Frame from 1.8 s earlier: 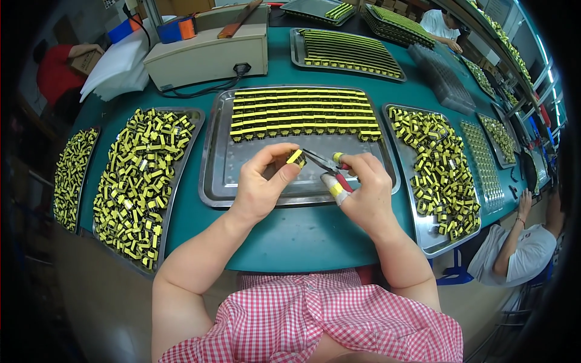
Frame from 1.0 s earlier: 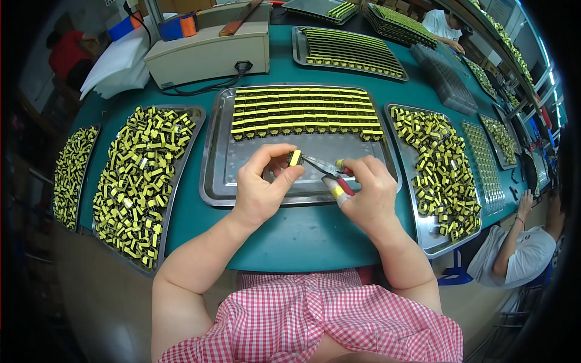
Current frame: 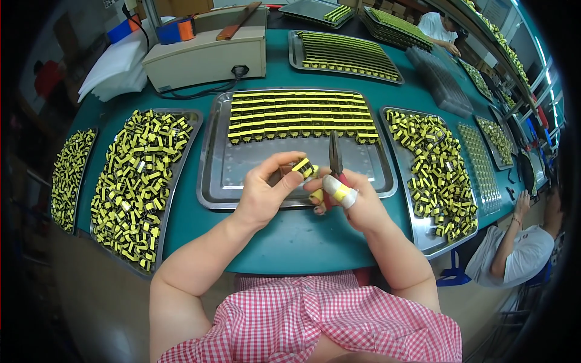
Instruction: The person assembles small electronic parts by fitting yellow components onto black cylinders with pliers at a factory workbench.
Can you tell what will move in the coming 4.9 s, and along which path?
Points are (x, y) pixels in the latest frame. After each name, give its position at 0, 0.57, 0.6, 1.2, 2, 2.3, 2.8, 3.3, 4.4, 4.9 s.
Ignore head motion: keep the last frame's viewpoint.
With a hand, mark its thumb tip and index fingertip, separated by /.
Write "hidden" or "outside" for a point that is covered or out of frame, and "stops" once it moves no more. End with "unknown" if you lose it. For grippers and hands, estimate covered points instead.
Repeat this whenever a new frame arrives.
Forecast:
red-handled needle-nose pliers: (336, 165) (347, 165) (347, 167) (317, 216) (302, 227) (302, 228) (304, 226) (302, 227) (307, 205) (325, 159)
yellow and black transformer: (305, 168) (316, 179) (315, 179) (299, 202) (294, 206) (293, 207) (294, 205) (294, 206) (306, 188) (293, 162)
small brown board: (277, 177) (283, 199) (283, 199) (284, 200) (287, 202) (286, 203) (286, 202) (286, 203) (264, 187) (274, 182)
left hand: (300, 174)/(301, 157) (288, 165)/(300, 151) (279, 155)/(296, 148) (264, 151)/(304, 151) (273, 153)/(315, 159) (270, 152)/(317, 160) (271, 152)/(319, 157) (274, 153)/(320, 158) (263, 148)/(279, 150) (290, 171)/(291, 153)
right hand: (326, 176)/(313, 175) (327, 181)/(315, 173) (324, 184)/(316, 172) (318, 212)/(306, 192) (310, 215)/(303, 198) (314, 217)/(303, 199) (313, 216)/(305, 199) (313, 220)/(302, 200) (315, 205)/(319, 174) (312, 174)/(308, 159)

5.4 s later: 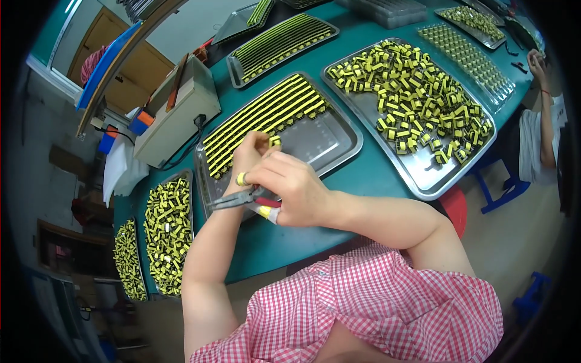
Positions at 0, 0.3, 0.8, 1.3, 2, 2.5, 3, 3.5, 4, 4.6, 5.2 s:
red-handled needle-nose pliers: (247, 197) (275, 199) (417, 134) (420, 134) (399, 142) (309, 128) (272, 136) (277, 164) (278, 167) (275, 167) (280, 166)
yellow and black transformer: (274, 142) (298, 128) (296, 120) (298, 119) stops
yellow and black transformer: hidden hidden hidden hidden hidden (304, 156) (244, 175) (238, 175) (240, 174) stops
small brown board: hidden hidden hidden hidden (247, 190) (251, 207) (231, 194) (232, 197) (232, 193) (232, 192) (235, 188)
left hand: (276, 149)/(265, 139) (300, 133)/(295, 122) (298, 124)/(292, 120) (297, 124)/(292, 119) (263, 183)/(259, 179) (271, 200)/(262, 181) (250, 187)/(245, 169) (233, 182)/(239, 164) (238, 181)/(240, 165) (246, 185)/(242, 169) (253, 186)/(245, 171)
right hand: (261, 200)/(251, 179) (293, 204)/(283, 180) (416, 147)/(421, 126) (420, 146)/(426, 128) (414, 147)/(410, 137) (305, 155)/(308, 137) (267, 161)/(275, 153) (278, 172)/(282, 154) (283, 171)/(283, 153) (281, 174)/(284, 156) (286, 173)/(289, 157)

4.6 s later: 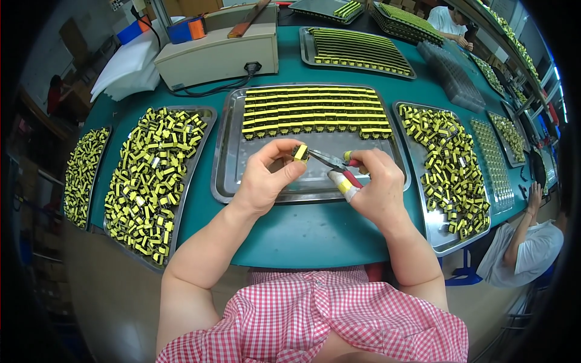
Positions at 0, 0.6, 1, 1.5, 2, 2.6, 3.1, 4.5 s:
left hand: (304, 167)/(302, 147) (309, 172)/(306, 151) (309, 168)/(307, 150) (303, 163)/(303, 145) (305, 165)/(305, 147) (307, 169)/(305, 148) (308, 172)/(307, 153) (297, 157)/(305, 144)
right hand: (338, 174)/(353, 160) (341, 176)/(356, 163) (339, 175)/(354, 160) (339, 175)/(353, 160) (338, 175)/(352, 162) (338, 177)/(354, 167) (345, 178)/(359, 167) (330, 179)/(344, 168)

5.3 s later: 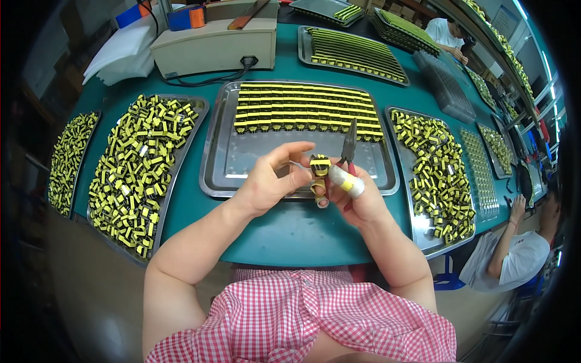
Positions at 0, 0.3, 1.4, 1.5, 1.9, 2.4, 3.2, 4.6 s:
red-handled needle-nose pliers: (348, 152) (345, 153) (307, 211) (304, 213) (295, 215) (297, 218) (289, 214) (291, 191)
yellow and black transformer: (320, 165) (318, 168) (297, 193) (296, 195) (292, 197) (293, 200) (292, 197) (301, 151)
left hand: (310, 174)/(311, 147) (302, 166)/(310, 149) (282, 145)/(314, 147) (285, 147)/(317, 148) (284, 147)/(318, 152) (281, 142)/(322, 151) (290, 149)/(320, 149) (295, 165)/(299, 143)
right hand: (333, 165)/(315, 163) (333, 168)/(313, 165) (311, 202)/(313, 187) (316, 203)/(310, 189) (313, 206)/(306, 192) (313, 207)/(306, 192) (308, 209)/(302, 191) (298, 199)/(314, 172)

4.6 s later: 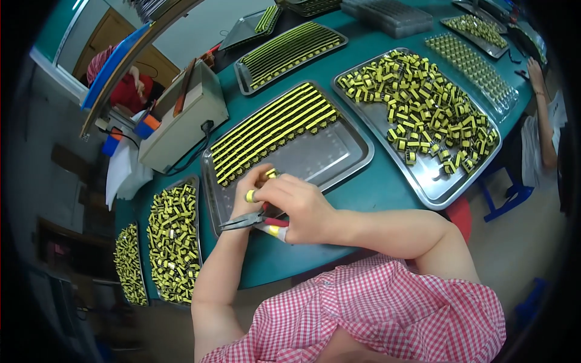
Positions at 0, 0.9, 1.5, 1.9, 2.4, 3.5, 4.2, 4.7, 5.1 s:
red-handled needle-nose pliers: (253, 219) (248, 217) (246, 217) (251, 214) (308, 171) (380, 141) (265, 161) (263, 168) (283, 173)
yellow and black transformer: (271, 174) (301, 135) stops
yellow and black transformer: hidden hidden hidden hidden hidden (376, 148) (260, 186) (256, 194) (248, 179)
small brown board: hidden hidden hidden hidden (255, 199) (264, 201) (245, 197) (243, 204) (236, 197)
left hand: (277, 186)/(271, 166) (299, 139)/(293, 135) (300, 140)/(293, 135) (270, 188)/(264, 185) (266, 195)/(262, 193) (277, 201)/(273, 193) (260, 194)/(254, 188) (259, 200)/(252, 183) (247, 188)/(243, 170)
right hand: (269, 220)/(259, 196) (267, 217)/(256, 199) (270, 218)/(258, 200) (268, 215)/(261, 197) (322, 177)/(316, 164) (378, 161)/(385, 143) (262, 181)/(265, 183) (261, 182)/(269, 181) (282, 182)/(288, 163)

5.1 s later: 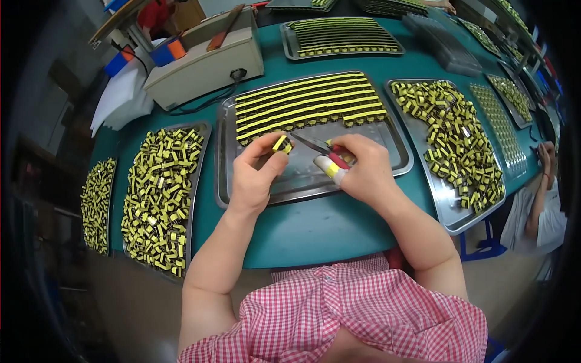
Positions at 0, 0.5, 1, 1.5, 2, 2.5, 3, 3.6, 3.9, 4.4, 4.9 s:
left hand: (281, 155)/(280, 133) (285, 156)/(282, 134) (289, 157)/(282, 139) (293, 157)/(285, 139) (295, 159)/(290, 143) (293, 157)/(286, 139) (298, 159)/(288, 141) (293, 156)/(288, 140) (291, 153)/(289, 138) (293, 155)/(289, 139) (289, 153)/(289, 138)
right hand: (322, 161)/(333, 144) (329, 160)/(338, 139) (330, 162)/(337, 142) (331, 164)/(339, 145) (338, 162)/(346, 145) (329, 163)/(337, 144) (330, 165)/(341, 150) stops

